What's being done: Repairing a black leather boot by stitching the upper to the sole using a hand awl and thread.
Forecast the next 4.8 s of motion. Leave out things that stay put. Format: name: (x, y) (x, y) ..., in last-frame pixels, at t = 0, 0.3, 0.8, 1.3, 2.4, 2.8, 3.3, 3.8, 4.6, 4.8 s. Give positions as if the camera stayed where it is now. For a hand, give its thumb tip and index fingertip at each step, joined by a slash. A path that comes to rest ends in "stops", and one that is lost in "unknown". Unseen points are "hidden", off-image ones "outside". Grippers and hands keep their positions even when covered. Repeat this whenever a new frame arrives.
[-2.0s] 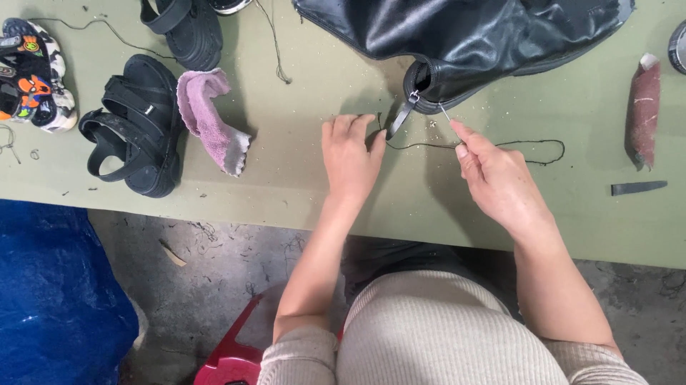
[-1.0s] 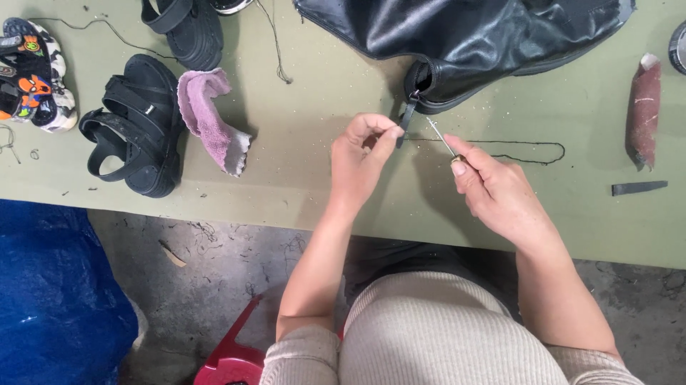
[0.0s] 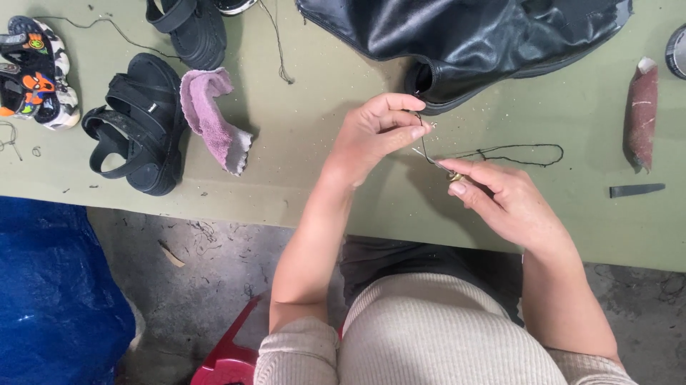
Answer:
hand awl: (451, 174) (458, 173) (463, 161) (464, 159) (455, 173) (451, 171) (452, 177) (466, 166) (474, 181) (475, 175)
left hand: (424, 134)/(425, 107) (414, 132)/(417, 113) (417, 141)/(417, 134) (421, 152)/(422, 142) (431, 141)/(436, 131) (433, 140)/(437, 130) (427, 134)/(432, 126) (429, 151)/(433, 150) (435, 144)/(436, 144) (437, 144)/(440, 141)
right hand: (456, 187)/(441, 162) (462, 186)/(447, 163) (466, 175)/(453, 140) (471, 170)/(456, 137) (460, 183)/(443, 153) (461, 183)/(443, 152) (465, 188)/(439, 160) (472, 180)/(458, 146) (482, 195)/(463, 161) (481, 186)/(466, 151)

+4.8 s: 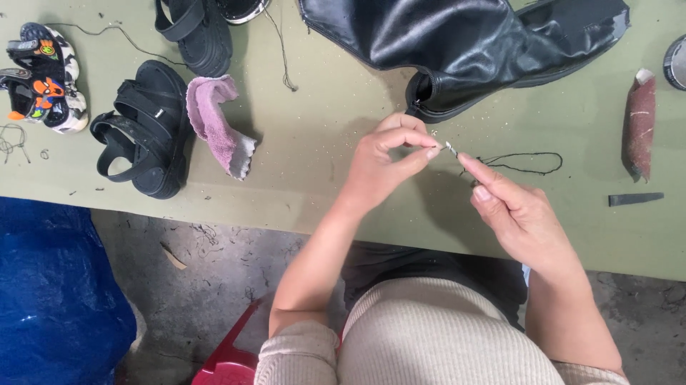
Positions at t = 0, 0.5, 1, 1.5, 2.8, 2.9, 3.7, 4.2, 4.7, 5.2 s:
hand awl: (473, 182) (446, 169) (445, 171) (450, 171) (446, 150) (446, 150) (463, 147) (464, 144) (465, 135) (471, 117)
black stitching thread: (506, 159) (498, 158) (496, 159) (499, 159) (500, 155) (500, 156) (507, 155) (510, 154) (519, 149) (460, 149)
left hand: (435, 152)/(438, 149) (422, 146)/(424, 139) (416, 133)/(418, 127) (422, 125)/(424, 121) (421, 115)/(422, 114) (420, 115)/(422, 114) (435, 120)/(435, 119) stops
right hand: (478, 193)/(464, 159) (452, 177)/(441, 148) (443, 179)/(437, 150) (449, 179)/(440, 152) (451, 169)/(443, 140) (451, 168)/(443, 140) (470, 167)/(463, 138) (471, 163)/(462, 136) (475, 154)/(466, 132) (501, 132)/(481, 133)

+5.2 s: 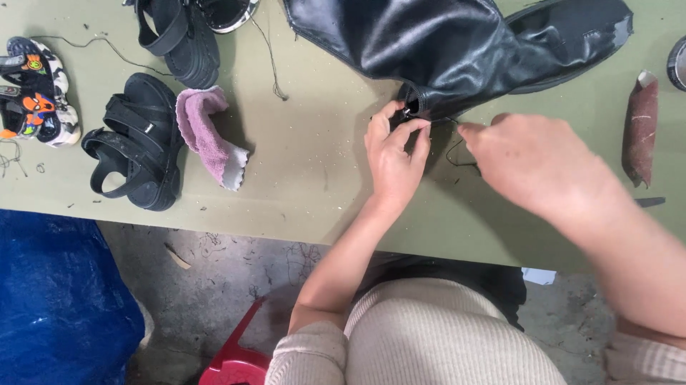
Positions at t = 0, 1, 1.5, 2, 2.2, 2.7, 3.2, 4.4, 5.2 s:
hand awl: (465, 129) (472, 151) (473, 149) (469, 151) (466, 150) (458, 167) (464, 151) stops
black stitching thread: (456, 158) (453, 156) (453, 152) (491, 158) (502, 159) (501, 161) (509, 159) stops
left hand: (424, 130)/(428, 125) (428, 121)/(409, 85) (446, 112)/(421, 90) (449, 98)/(410, 105) (443, 94)/(414, 110) (441, 94)/(418, 97) (440, 94)/(419, 93) (441, 94)/(419, 95) (439, 98)/(425, 98)
right hand: (496, 145)/(475, 144) (480, 166)/(468, 143) (482, 162)/(471, 139) (472, 166)/(467, 141) (469, 165)/(466, 141) (463, 185)/(453, 160) (468, 170)/(461, 144) (466, 168)/(462, 143) (461, 165)/(457, 148)

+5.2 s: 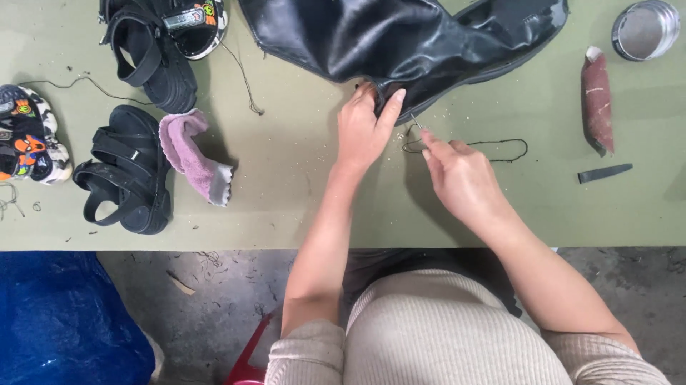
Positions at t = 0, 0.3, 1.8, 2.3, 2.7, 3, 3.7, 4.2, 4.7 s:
left hand: (399, 94)/(389, 96) (399, 94)/(388, 96) (393, 124)/(406, 110) (392, 126)/(405, 110) (394, 127)/(405, 111) (393, 129)/(404, 111) (397, 131)/(405, 113) (402, 122)/(402, 113) (400, 117)/(401, 109)
right hand: (430, 154)/(425, 139) (441, 150)/(429, 134) (442, 148)/(433, 132) (441, 152)/(432, 133) (436, 149)/(427, 132) (436, 149)/(429, 131) (435, 150)/(428, 133) (438, 156)/(434, 136) (445, 151)/(427, 134)

